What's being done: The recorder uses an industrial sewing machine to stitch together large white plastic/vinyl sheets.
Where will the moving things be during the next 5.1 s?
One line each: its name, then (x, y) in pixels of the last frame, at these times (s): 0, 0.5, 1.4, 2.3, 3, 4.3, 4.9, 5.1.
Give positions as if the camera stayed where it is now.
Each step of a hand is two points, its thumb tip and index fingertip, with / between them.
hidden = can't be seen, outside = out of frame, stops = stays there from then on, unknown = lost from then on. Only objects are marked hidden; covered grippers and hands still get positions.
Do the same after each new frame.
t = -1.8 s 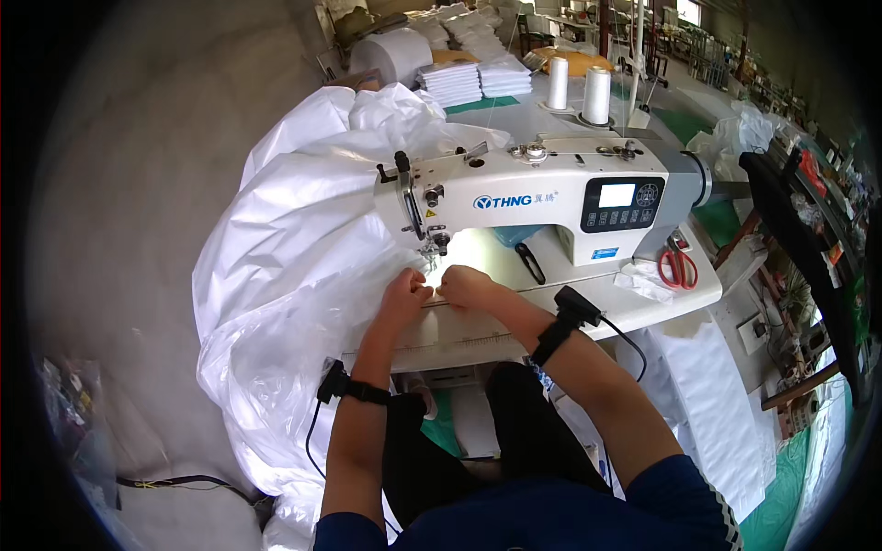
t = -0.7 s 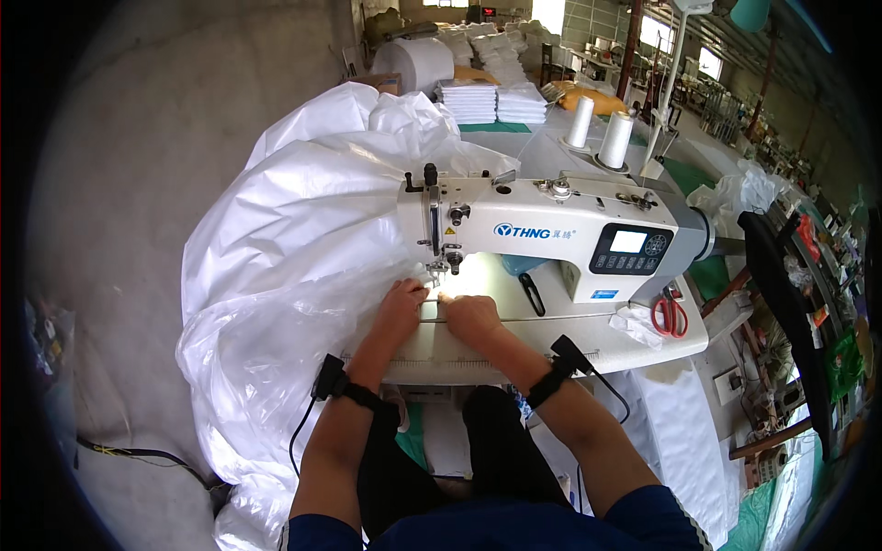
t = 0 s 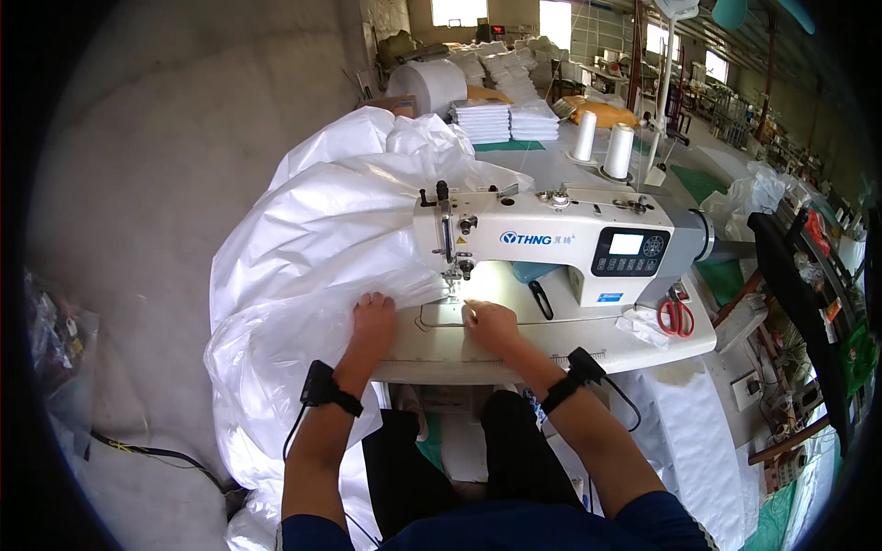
large white and translucent plastic sheet: (317, 289) (343, 304) (336, 292) (317, 338) (321, 360) (324, 317) (318, 320) (334, 329)
left hand: (387, 313)/(388, 305) (438, 432)/(425, 424) (281, 347)/(265, 339) (366, 360)/(352, 337) (416, 473)/(401, 460) (356, 363)/(339, 346) (364, 317)/(353, 310) (437, 368)/(430, 364)
right hand: (473, 312)/(469, 299) (440, 399)/(416, 400) (447, 410)/(450, 403) (438, 454)/(438, 457) (430, 429)/(421, 427) (451, 366)/(457, 338) (447, 365)/(455, 350) (465, 434)/(475, 423)

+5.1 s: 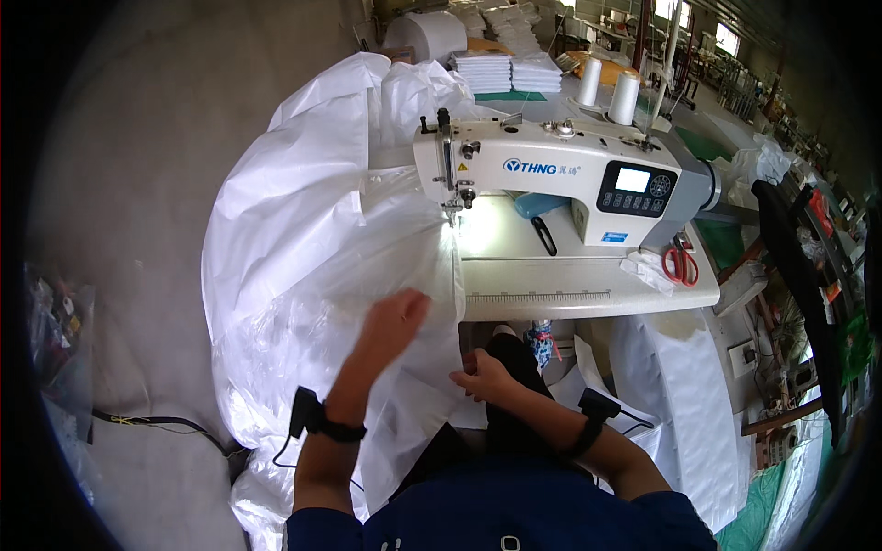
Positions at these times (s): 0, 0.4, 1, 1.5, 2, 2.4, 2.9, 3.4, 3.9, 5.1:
large white and translucent plastic sheet: (320, 269) (318, 297) (308, 302) (307, 292) (320, 286) (326, 277) (311, 270) (317, 251) (318, 243) (315, 297)
left hand: (428, 305)/(421, 302) (448, 436)/(422, 427) (434, 444)/(425, 438) (374, 372)/(367, 363) (439, 404)/(434, 406) (438, 386)/(425, 388) (420, 298)/(437, 287) (335, 276)/(322, 259) (348, 236)/(334, 236) (352, 333)/(352, 352)
right hand: (459, 377)/(468, 366) (428, 451)/(428, 451) (400, 442)/(393, 425) (429, 369)/(426, 356) (452, 350)/(449, 337) (453, 321)/(457, 307) (450, 338)/(453, 309) (443, 300)/(446, 270) (444, 276)/(453, 252) (464, 374)/(468, 363)

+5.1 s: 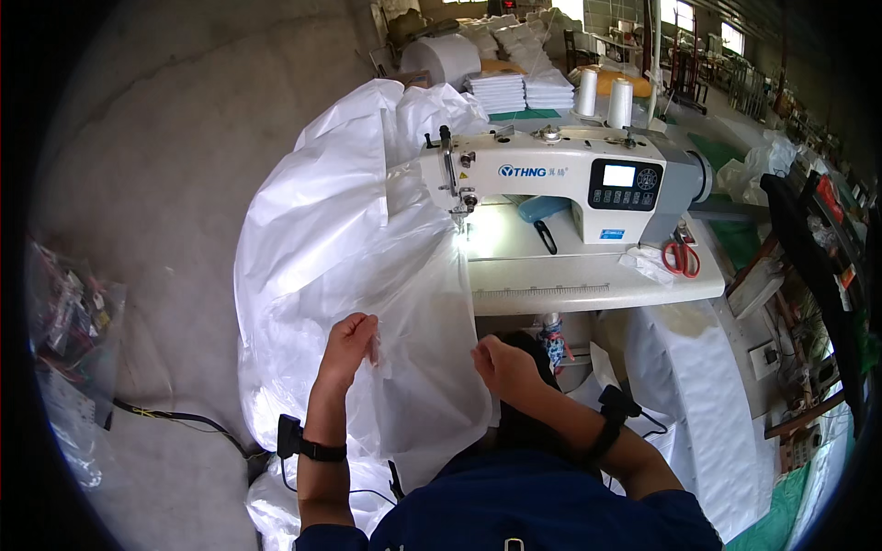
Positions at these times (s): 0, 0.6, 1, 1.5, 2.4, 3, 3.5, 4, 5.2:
large white and translucent plastic sheet: (345, 287) (346, 281) (351, 272) (358, 264) (355, 269) (356, 253) (359, 247) (361, 261) (364, 274)
left hand: (375, 317)/(375, 334) (367, 321)/(351, 307) (337, 281)/(326, 274) (364, 275)/(361, 264) (466, 366)/(460, 365) (364, 286)/(357, 272) (374, 254)/(368, 245) (453, 352)/(447, 340) (357, 364)/(341, 352)
right hand: (476, 360)/(481, 352) (459, 400)/(458, 409) (457, 359)/(471, 345) (462, 356)/(458, 359) (471, 330)/(477, 309) (464, 315)/(470, 286) (463, 274)/(470, 248) (501, 352)/(497, 354) (511, 374)/(502, 365)

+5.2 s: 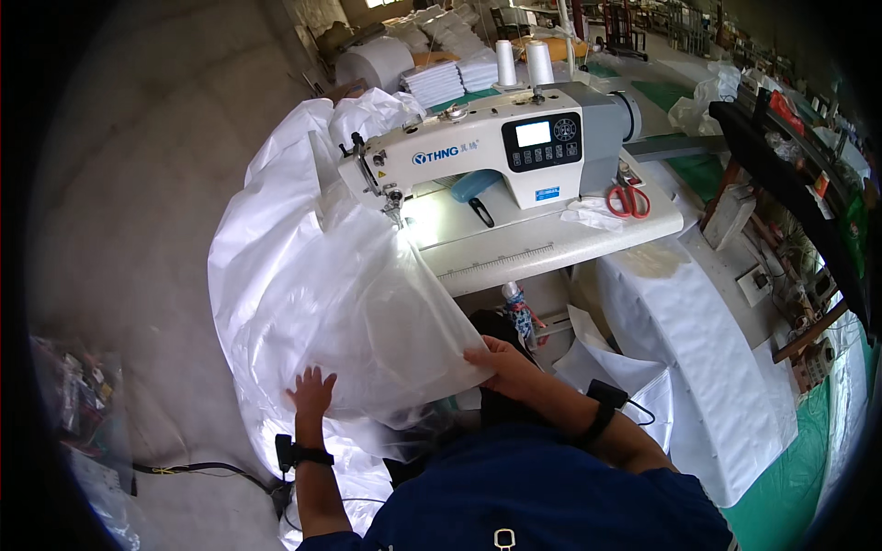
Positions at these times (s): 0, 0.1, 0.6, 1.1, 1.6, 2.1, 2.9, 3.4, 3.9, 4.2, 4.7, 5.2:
large white and translucent plastic sheet: (317, 289) (311, 294) (306, 302) (315, 295) (319, 298) (320, 290) (318, 295) (308, 302) (304, 282) (307, 273) (300, 261) (288, 262)
left hand: (335, 376)/(318, 368) (319, 376)/(310, 367) (418, 373)/(411, 370) (496, 412)/(489, 390) (443, 397)/(428, 355) (416, 351)/(418, 345) (462, 383)/(466, 363) (379, 401)/(375, 388) (282, 407)/(275, 390) (283, 378)/(280, 371) (295, 328)/(292, 321) (300, 285)/(298, 280)
right hand: (470, 354)/(462, 346) (464, 360)/(456, 352) (465, 358)/(463, 352) (469, 356)/(461, 361) (475, 345)/(460, 347) (468, 355)/(456, 356) (469, 359)/(450, 355) (465, 355)/(455, 345) (444, 375)/(436, 352) (424, 352)/(418, 333) (416, 300)/(421, 294) (412, 261)/(414, 257)

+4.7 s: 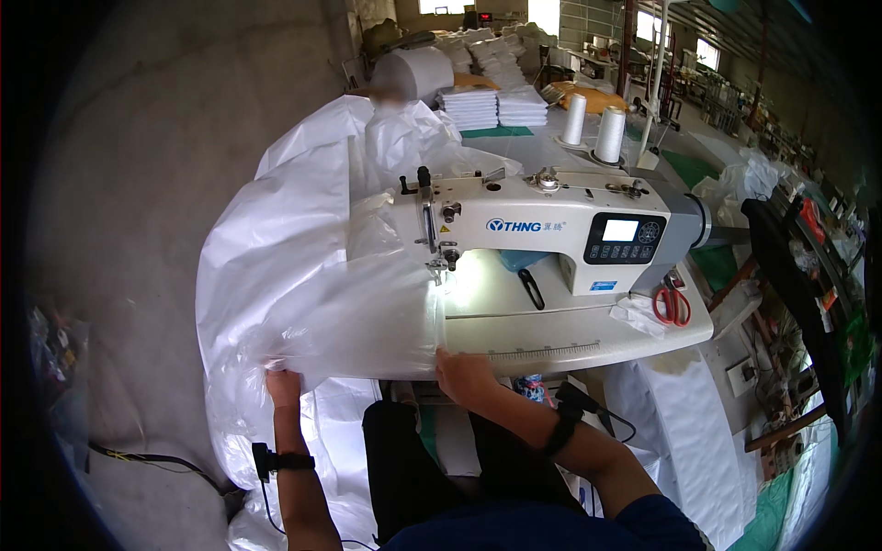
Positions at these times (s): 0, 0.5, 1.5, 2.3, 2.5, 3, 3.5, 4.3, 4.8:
large white and translucent plastic sheet: (310, 289) (294, 284) (279, 259) (309, 259) (307, 261) (300, 266) (300, 274) (334, 211) (354, 240)
left hand: (288, 358)/(285, 348) (302, 310)/(299, 302) (258, 330)/(253, 314) (433, 301)/(437, 294) (431, 303)/(433, 297) (431, 290)/(423, 287) (431, 288)/(424, 287) (320, 311)/(319, 300) (443, 385)/(435, 376)
right hand: (440, 368)/(446, 360) (439, 319)/(442, 314) (421, 313)/(427, 309) (442, 289)/(446, 290) (448, 292)/(449, 292) (443, 288)/(454, 294) (446, 290)/(450, 296) (422, 404)/(421, 409) (386, 407)/(379, 416)

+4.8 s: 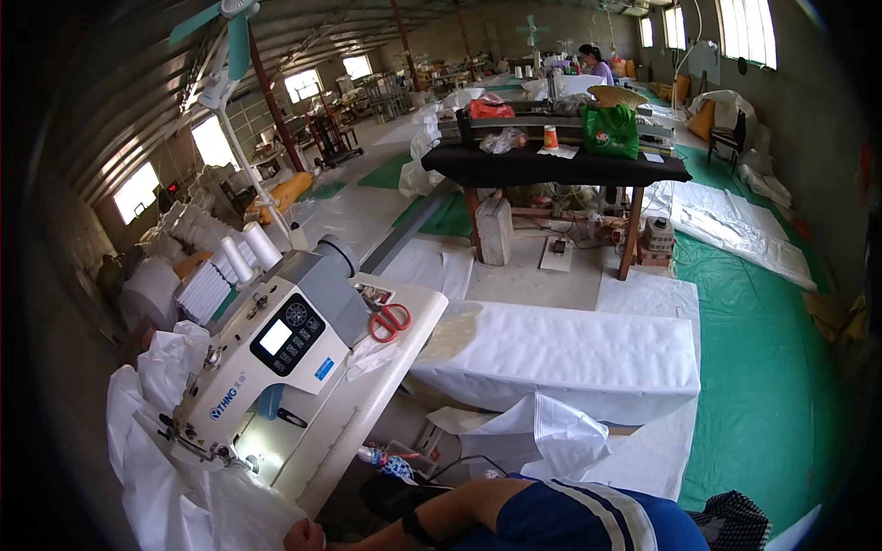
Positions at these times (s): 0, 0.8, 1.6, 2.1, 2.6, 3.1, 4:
large white and translucent plastic sheet: (179, 489) (217, 530) outside (205, 544) outside outside outside
left hand: (313, 526)/(309, 524) outside unknown
right hand: outside (364, 506)/(371, 509) outside outside outside outside (339, 541)/(346, 550)

